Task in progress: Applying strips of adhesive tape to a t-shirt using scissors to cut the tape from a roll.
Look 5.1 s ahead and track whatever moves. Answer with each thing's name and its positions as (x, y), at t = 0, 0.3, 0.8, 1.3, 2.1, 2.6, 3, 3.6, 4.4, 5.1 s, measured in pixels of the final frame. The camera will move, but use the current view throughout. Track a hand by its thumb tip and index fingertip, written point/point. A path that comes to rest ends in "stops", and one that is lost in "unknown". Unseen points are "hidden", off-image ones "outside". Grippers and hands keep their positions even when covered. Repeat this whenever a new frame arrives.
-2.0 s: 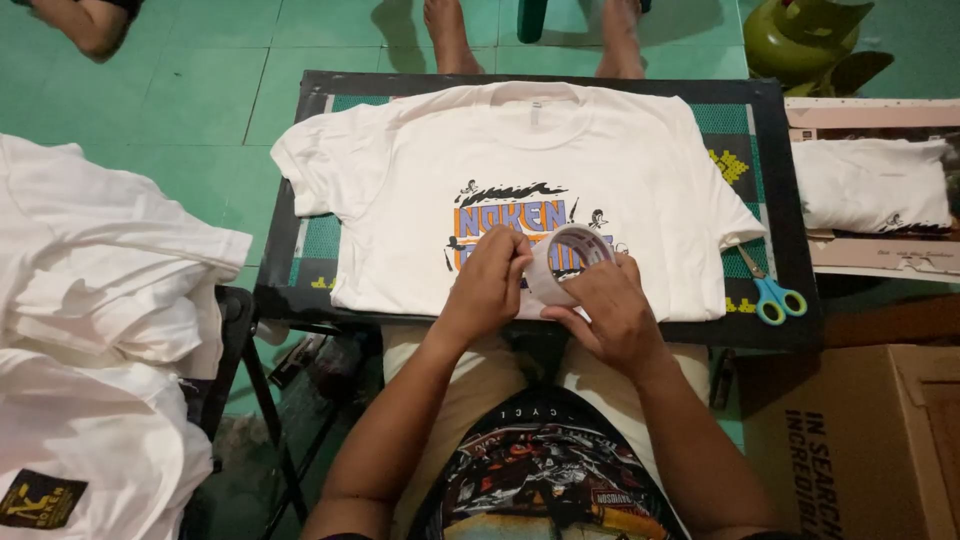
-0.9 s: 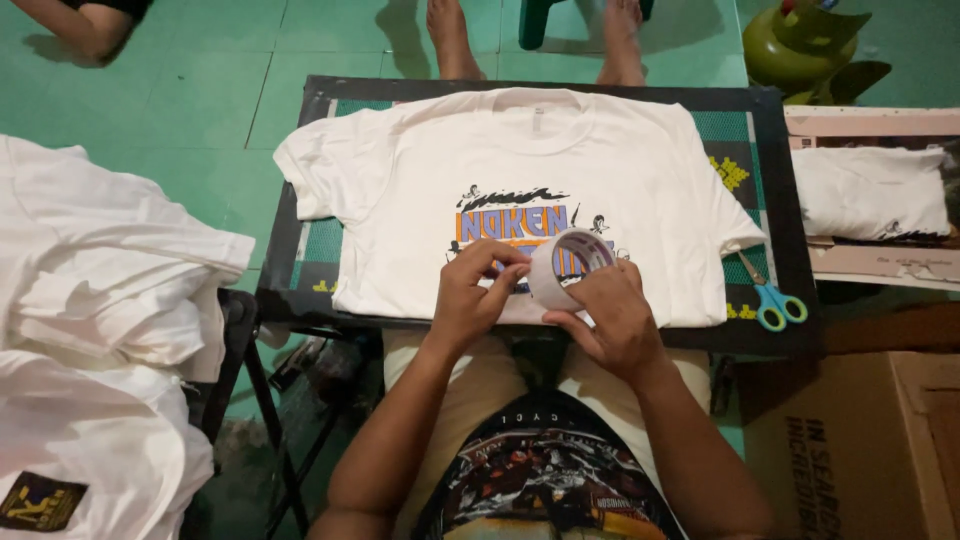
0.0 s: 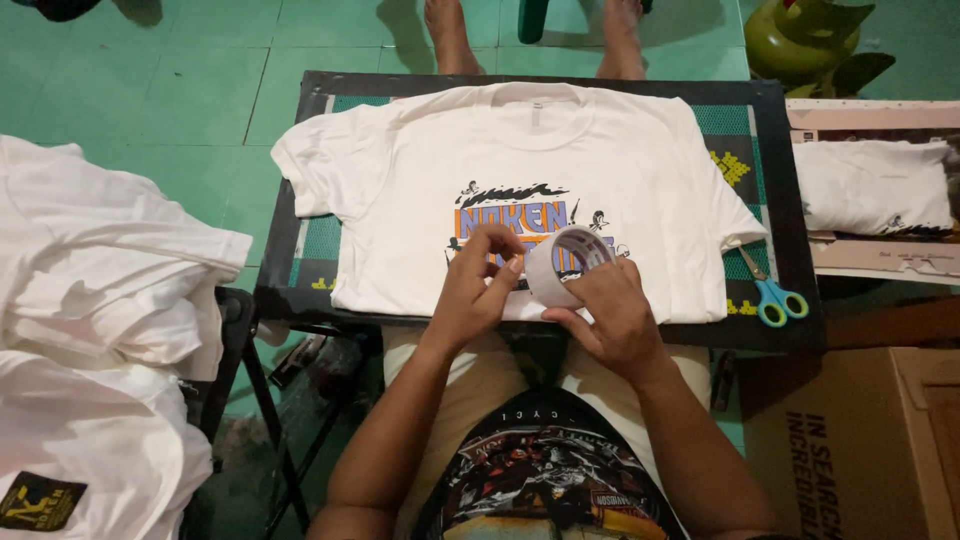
roll of clear tape: (569, 266) (568, 267) (567, 268) (566, 269) (567, 270) (564, 272) (561, 278) (545, 282) (573, 272) (610, 254)
left hand: (517, 257)/(521, 246) (535, 268)/(534, 246) (534, 261)/(535, 248) (528, 252)/(531, 252) (529, 266)/(530, 257) (524, 267)/(529, 261) (533, 257)/(530, 262) (514, 227)/(516, 261) (505, 230)/(509, 254) (512, 243)/(504, 237)
right hand: (545, 311)/(562, 288) (546, 313)/(564, 288) (546, 314)/(565, 288) (542, 312)/(563, 285) (545, 312)/(563, 283) (543, 312)/(562, 281) (541, 318)/(559, 287) (534, 330)/(552, 282) (577, 296)/(588, 266) (588, 281)/(608, 244)

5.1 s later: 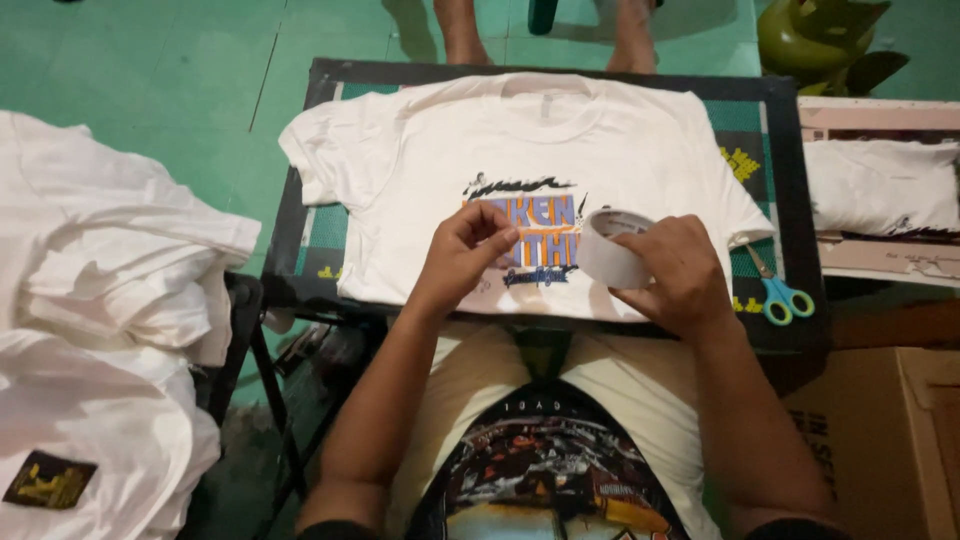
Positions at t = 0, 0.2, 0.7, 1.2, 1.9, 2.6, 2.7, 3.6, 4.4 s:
roll of clear tape: (617, 247) (608, 258) (605, 265) (604, 280) (605, 275) (608, 268) (607, 268) (614, 258) (606, 260)
left hand: (519, 235)/(510, 229) (530, 248)/(513, 238) (543, 262)/(527, 244) (556, 270)/(540, 250) (538, 261)/(522, 243) (540, 252)/(517, 242) (539, 254)/(518, 243) (541, 269)/(523, 256) (536, 246)/(512, 244)
right hand: (594, 275)/(615, 237) (594, 281)/(611, 244) (595, 297)/(612, 253) (601, 311)/(619, 266) (601, 313)/(610, 260) (595, 293)/(607, 254) (595, 291)/(608, 255) (592, 289)/(612, 248) (614, 300)/(627, 280)

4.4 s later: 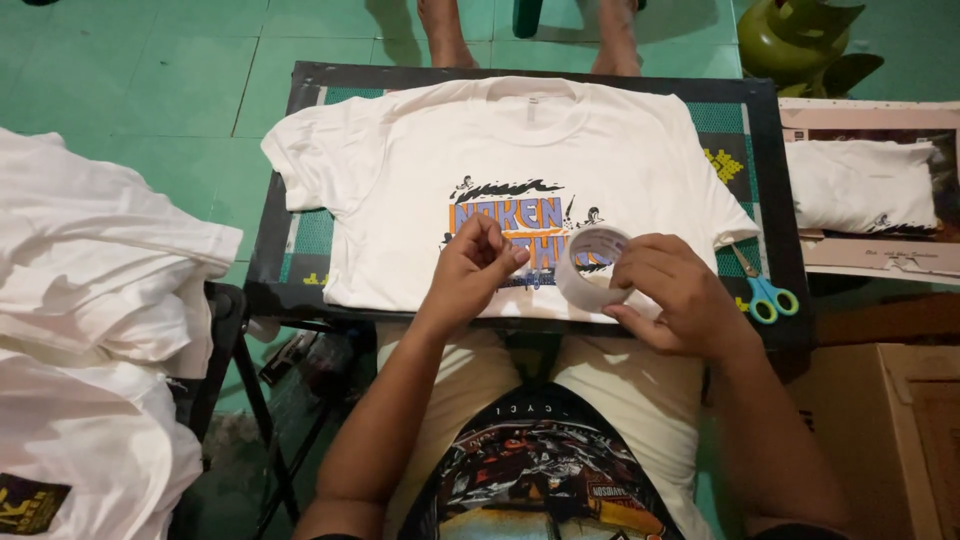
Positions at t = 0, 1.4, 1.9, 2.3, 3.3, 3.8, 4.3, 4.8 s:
roll of clear tape: (595, 267) (623, 278) (642, 246) (638, 230) (649, 233) (642, 216) stops
left hand: (526, 253)/(502, 251) (512, 261)/(522, 267) (504, 252)/(519, 246) (517, 270)/(531, 257) (515, 272)/(524, 260) (511, 267)/(521, 248) (509, 265)/(513, 240) (494, 258)/(510, 249)
right hand: (604, 307)/(616, 286) (631, 318)/(643, 290) (626, 272)/(637, 273) (627, 258)/(632, 259) (616, 258)/(634, 273) (625, 229)/(628, 255) (607, 224)/(624, 252) (613, 226)/(626, 258)

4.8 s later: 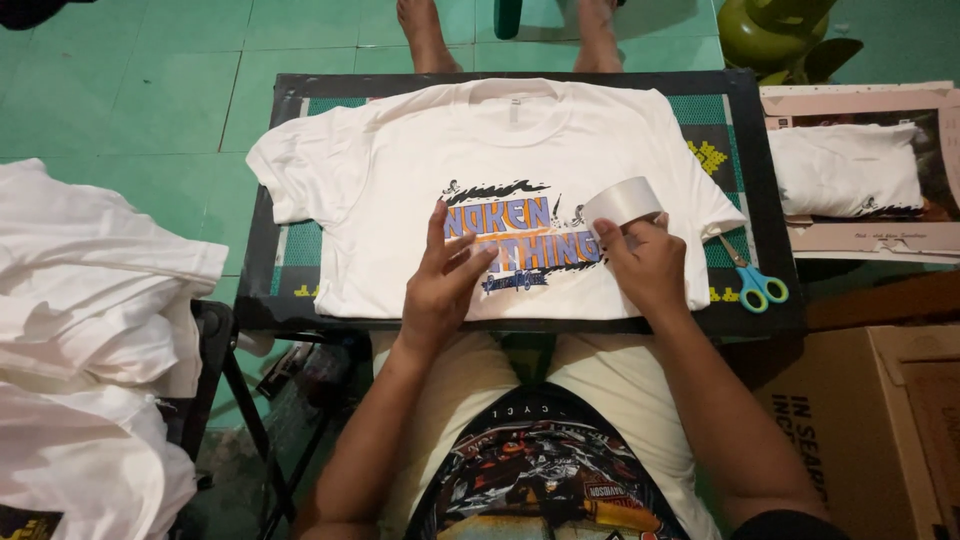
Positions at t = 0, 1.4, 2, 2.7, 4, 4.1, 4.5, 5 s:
blue-handled scissors: (751, 279) (751, 279) (751, 279) (753, 279) (551, 297) (548, 291) (547, 282) (544, 281)
left hand: (480, 259)/(496, 250) (476, 254)/(473, 231) stops
right hand: (599, 221)/(614, 252) (613, 224)/(621, 260) (625, 222)/(617, 237) (760, 298)/(777, 290) (560, 295)/(536, 334) (557, 290)/(537, 327) (554, 284)/(541, 322) (548, 290)/(544, 318)

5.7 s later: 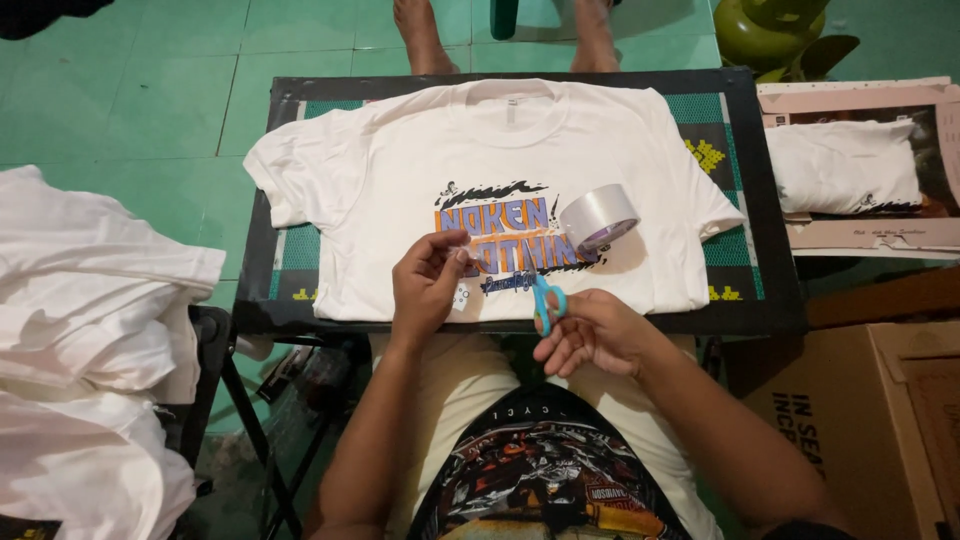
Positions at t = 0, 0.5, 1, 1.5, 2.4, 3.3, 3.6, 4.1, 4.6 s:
blue-handled scissors: (545, 293) (551, 308) (538, 286) (538, 279) (677, 280) (721, 275) stops
strip of clear tape: hidden hidden hidden (491, 252) (459, 263) (516, 283) (521, 284) stops
left hand: (463, 254)/(465, 235) (462, 255)/(464, 236) (460, 258)/(462, 239) (460, 259)/(461, 239) (435, 256)/(438, 239) (513, 292)/(510, 273) (510, 299)/(515, 275) (521, 299)/(492, 247) (523, 285)/(521, 275)
right hand: (548, 299)/(542, 332) (563, 308)/(552, 356) (542, 284)/(537, 327) (547, 288)/(544, 315) (676, 300)/(687, 302) (518, 302)/(520, 269) (534, 276)/(531, 271) (525, 294)/(522, 285) (523, 291)/(522, 284)

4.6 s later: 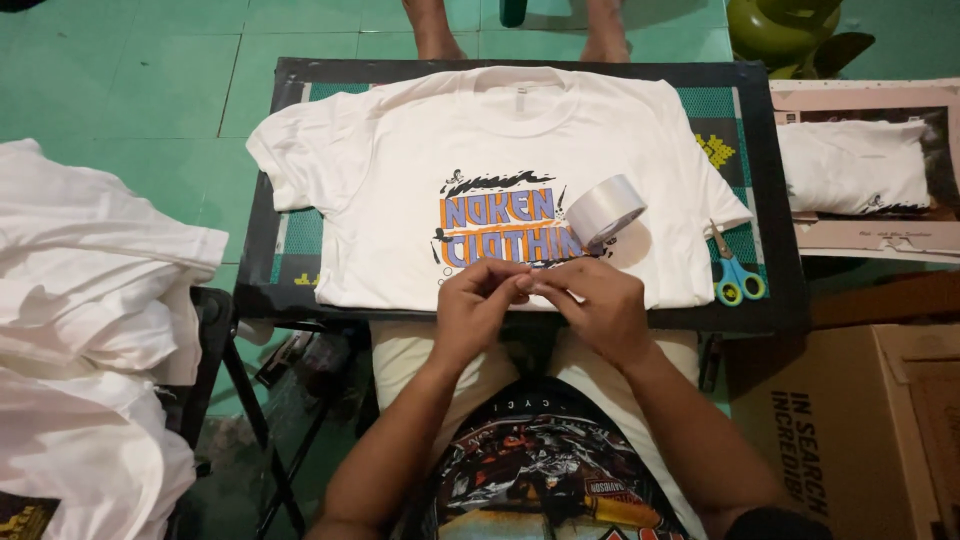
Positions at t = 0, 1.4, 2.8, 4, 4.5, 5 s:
strip of clear tape: (530, 280) (531, 276) (488, 259) stops
left hand: (531, 276)/(529, 266) (544, 280)/(540, 280) (444, 244)/(440, 229) (463, 254)/(447, 235) stops
right hand: (531, 281)/(531, 275) (531, 288)/(530, 281) (549, 280)/(533, 289) (512, 269)/(499, 259) (517, 264)/(526, 271) (503, 270)/(503, 260)

